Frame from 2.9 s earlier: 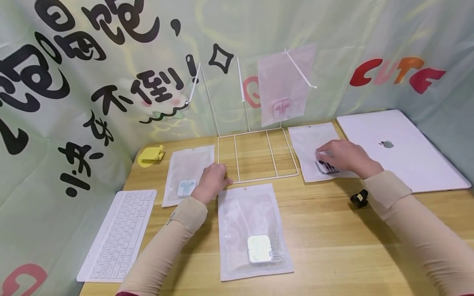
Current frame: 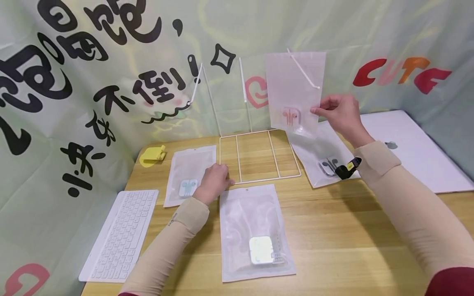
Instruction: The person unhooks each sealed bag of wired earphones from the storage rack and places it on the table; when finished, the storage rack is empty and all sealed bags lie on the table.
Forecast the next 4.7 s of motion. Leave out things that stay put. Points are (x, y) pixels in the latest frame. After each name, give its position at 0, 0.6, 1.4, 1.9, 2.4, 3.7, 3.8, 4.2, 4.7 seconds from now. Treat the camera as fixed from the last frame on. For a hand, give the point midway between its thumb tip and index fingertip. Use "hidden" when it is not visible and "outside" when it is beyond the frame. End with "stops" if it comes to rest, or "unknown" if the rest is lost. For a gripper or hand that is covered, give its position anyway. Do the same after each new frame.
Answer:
sealed bag of pink earphones: (295, 93) (300, 102) (308, 118) (314, 128) (319, 137) (326, 198) (326, 203) (330, 226) (338, 241)
right hand: (318, 107) (323, 120) (332, 139) (341, 151) (348, 161) (370, 216) (368, 219) (365, 233) (370, 245)

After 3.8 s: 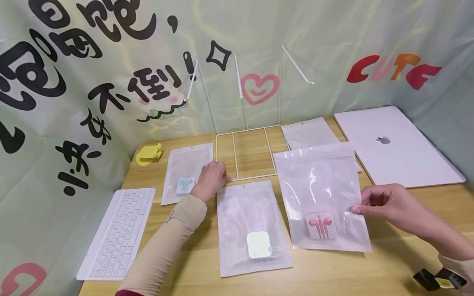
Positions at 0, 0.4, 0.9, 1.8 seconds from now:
sealed bag of pink earphones: (321, 197) (325, 219) (333, 234) (334, 236)
right hand: (362, 212) (359, 226) (364, 237) (367, 241)

